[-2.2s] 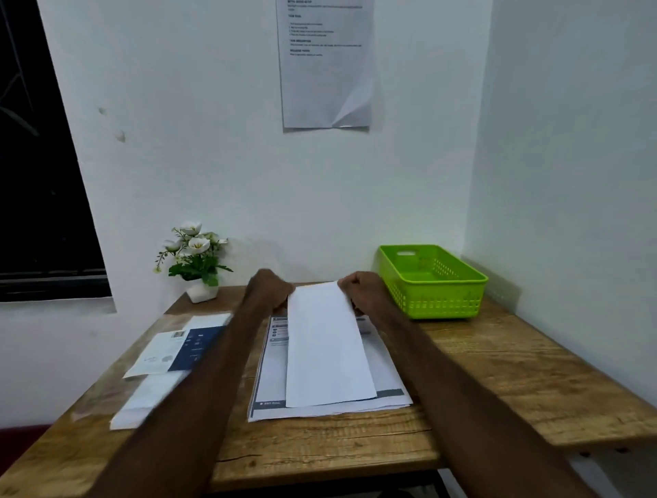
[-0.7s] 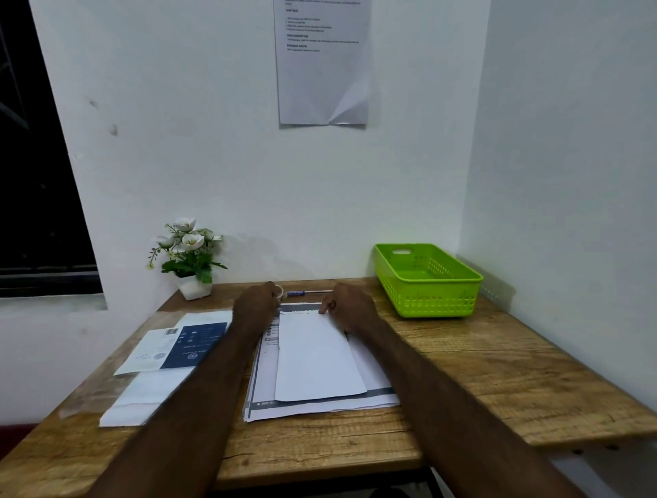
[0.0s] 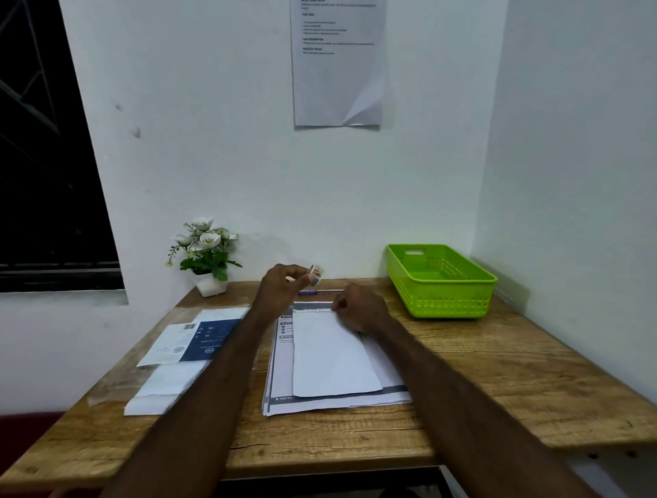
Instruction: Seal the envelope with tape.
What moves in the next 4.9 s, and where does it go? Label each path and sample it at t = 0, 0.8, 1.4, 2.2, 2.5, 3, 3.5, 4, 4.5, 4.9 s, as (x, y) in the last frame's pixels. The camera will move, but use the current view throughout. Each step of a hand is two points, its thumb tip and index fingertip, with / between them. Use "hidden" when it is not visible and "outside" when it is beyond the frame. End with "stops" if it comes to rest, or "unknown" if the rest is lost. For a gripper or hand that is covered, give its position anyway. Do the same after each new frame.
small patterned tape roll: (313, 275) (319, 281) (319, 274) (315, 270) (312, 267) (294, 271) (274, 290) (272, 292) stops
stamp-like piece of tape: hidden hidden hidden hidden (332, 261) (338, 262) (334, 271) (344, 289) (346, 305) (346, 307)
left hand: (314, 275)/(314, 280) (320, 280)/(322, 278) (315, 274)/(314, 273) (312, 268)/(310, 271) (310, 267)/(306, 270) (294, 271)/(292, 273) (272, 290)/(273, 287) (311, 295)/(311, 296) (325, 309)/(306, 303) (326, 310)/(315, 309)
right hand: (342, 304)/(334, 306) (328, 275)/(329, 276) (326, 270)/(326, 268) (327, 266)/(327, 267) (340, 262)/(337, 261) (344, 261)/(342, 262) (336, 269)/(338, 272) (347, 287)/(349, 289) (344, 307)/(349, 306) (346, 310)/(346, 309)

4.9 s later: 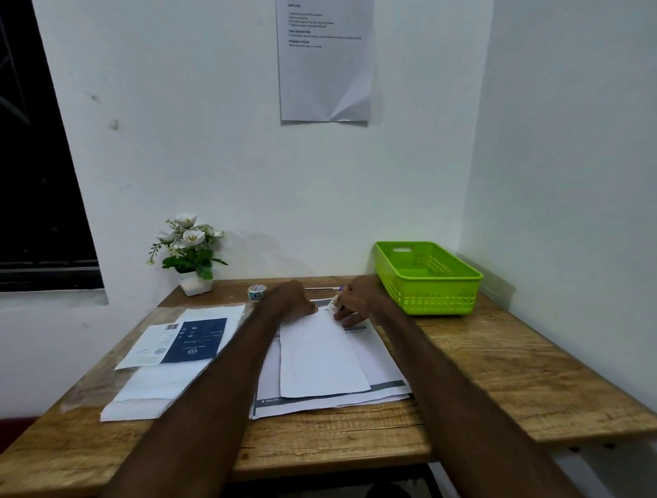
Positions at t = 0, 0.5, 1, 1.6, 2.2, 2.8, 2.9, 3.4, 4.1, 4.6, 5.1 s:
white envelope: (319, 351) (319, 346) (317, 341) (316, 341) (317, 340) (317, 340) (317, 340) (316, 340) (316, 340) (315, 339) (316, 333)
stamp-like piece of tape: (334, 305) (332, 292) (331, 287) (333, 283) (331, 280) (330, 280) (330, 281) (331, 281) (331, 282) (331, 281) (331, 274)
left hand: (314, 308)/(302, 308) (313, 294)/(313, 300) (320, 278)/(324, 276) (320, 276)/(330, 276) (329, 274)/(326, 273) (325, 273)/(324, 277) (325, 272)/(324, 277) (326, 275)/(324, 281) (328, 273)/(326, 270) (323, 269)/(326, 265) (309, 266)/(293, 282)
right hand: (333, 308)/(334, 308) (339, 291)/(339, 293) (337, 286)/(336, 285) (335, 284)/(335, 281) (334, 284)/(331, 279) (332, 285)/(328, 272) (332, 284)/(330, 270) (332, 288)/(340, 270) (327, 276)/(332, 284) (328, 272)/(328, 282) (330, 268)/(332, 278)

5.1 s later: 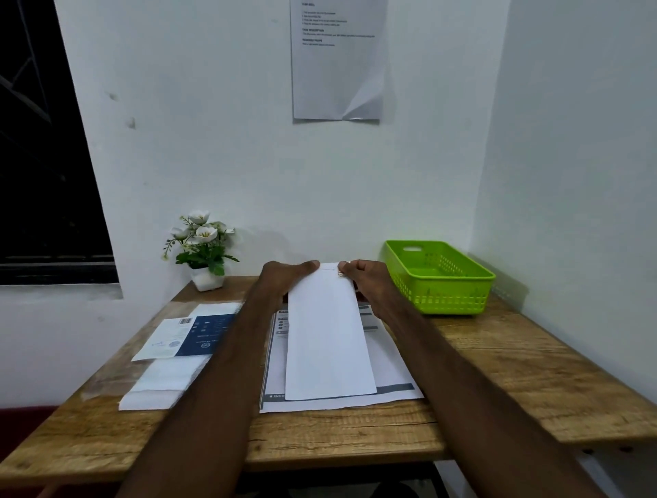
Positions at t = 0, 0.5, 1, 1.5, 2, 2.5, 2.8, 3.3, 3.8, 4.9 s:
right hand: (340, 266)/(342, 275) (333, 275)/(335, 282) (334, 270)/(338, 279) (329, 275)/(328, 281) (336, 267)/(334, 277) (339, 264)/(333, 277) (334, 265)/(327, 279) (333, 267)/(330, 279) (338, 268)/(336, 275) (338, 265)/(336, 275)

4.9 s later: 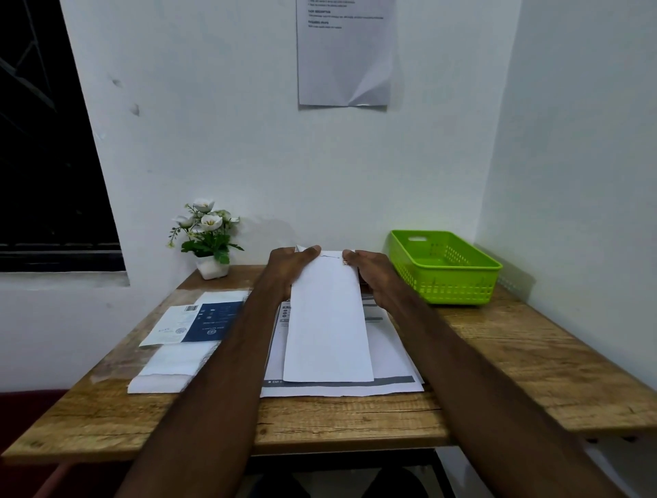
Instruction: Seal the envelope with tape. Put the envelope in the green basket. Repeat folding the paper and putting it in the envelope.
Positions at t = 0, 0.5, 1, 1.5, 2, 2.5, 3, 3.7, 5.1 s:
white envelope: (326, 315) (326, 312) (329, 308) (326, 306) (401, 224) (418, 242) (436, 261) stops
stamp-like piece of tape: hidden (344, 252) (342, 251) (340, 250) (394, 163) hidden hidden hidden hidden
printed paper sheet: (335, 338) (335, 338) (335, 338) (335, 338) (335, 338) (335, 338) (335, 338) (336, 336) (334, 303)
left hand: (321, 250)/(314, 258) (318, 248)/(311, 257) (307, 242)/(307, 254) (302, 242)/(301, 255) (295, 235)/(312, 250) (296, 237)/(311, 253) (295, 237)/(312, 252) (287, 290)/(277, 286) (291, 246)/(291, 248)
right hand: (344, 254)/(341, 264) (340, 258)/(335, 262) (340, 263)/(336, 269) (343, 316)/(335, 315) (421, 221)/(426, 232) (422, 231)/(416, 227) (391, 231)/(399, 241) (353, 295)/(353, 282) (354, 256)/(373, 222)

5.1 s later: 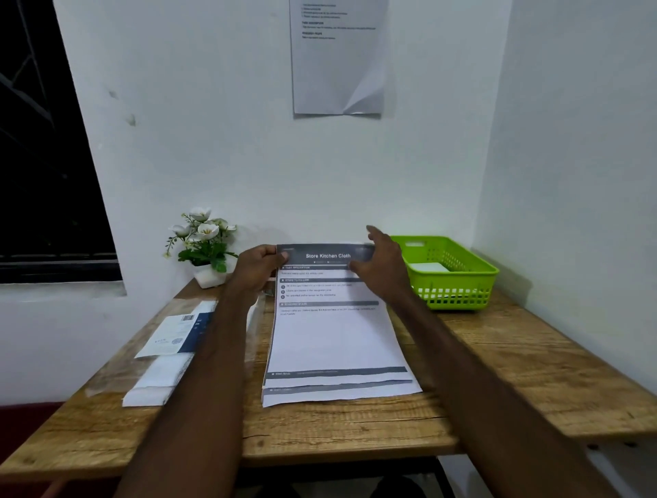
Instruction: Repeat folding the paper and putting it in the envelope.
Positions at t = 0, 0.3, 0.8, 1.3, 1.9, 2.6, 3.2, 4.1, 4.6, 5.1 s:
printed paper sheet: (331, 311) (329, 297) (326, 292) (320, 294) (328, 295) (326, 295) (318, 282) (315, 280) (318, 283) (323, 268)
left hand: (287, 254)/(287, 256) (279, 241)/(279, 240) (293, 268)/(301, 264) (289, 260)/(302, 263) (283, 246)/(301, 258) (292, 258)/(298, 256) (281, 263)/(292, 270) (282, 254)/(287, 253) (288, 251)/(296, 248) (301, 277)/(303, 275)
right hand: (350, 263)/(369, 229) (353, 251)/(355, 242) (361, 249)/(360, 241) (382, 267)/(357, 247) (358, 267)/(363, 247) (353, 258)/(352, 258) (359, 258)/(351, 244) (383, 250)/(379, 229) (351, 256)/(352, 254) (360, 254)/(359, 246)

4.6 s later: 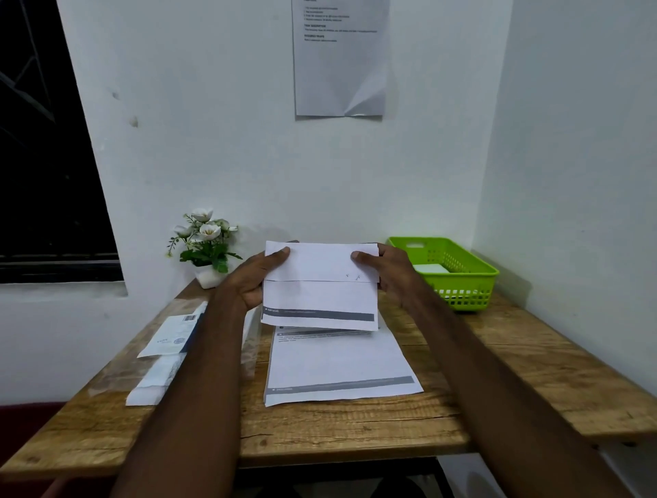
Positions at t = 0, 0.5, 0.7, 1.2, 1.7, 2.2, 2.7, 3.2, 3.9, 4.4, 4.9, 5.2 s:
printed paper sheet: (320, 283) (325, 269) (319, 263) (305, 261) (314, 277) (321, 281) (296, 270) (320, 289) (323, 329) stops
white envelope: (171, 362) (171, 362) (171, 362) (171, 362) (171, 362) (171, 362) (171, 362) (171, 362) (171, 362) (171, 362) (190, 364) (188, 364)
left hand: (290, 251)/(298, 248) (304, 278)/(305, 276) (288, 269)/(295, 271) (271, 243)/(285, 253) (288, 256)/(292, 257) (297, 247)/(300, 255) (261, 254)/(259, 260) (288, 270)/(292, 273) (283, 274)/(274, 283) (227, 284)/(222, 297) (214, 283)/(210, 293) (214, 284)/(211, 293)
right hand: (353, 257)/(354, 255) (362, 255)/(361, 247) (361, 252)/(355, 239) (359, 269)/(338, 260) (355, 251)/(339, 241) (317, 257)/(338, 272) (365, 257)/(369, 270) (343, 263)/(348, 266) (311, 297)/(310, 298) (211, 376)/(213, 374) (210, 393)/(215, 378) (205, 393)/(215, 376)

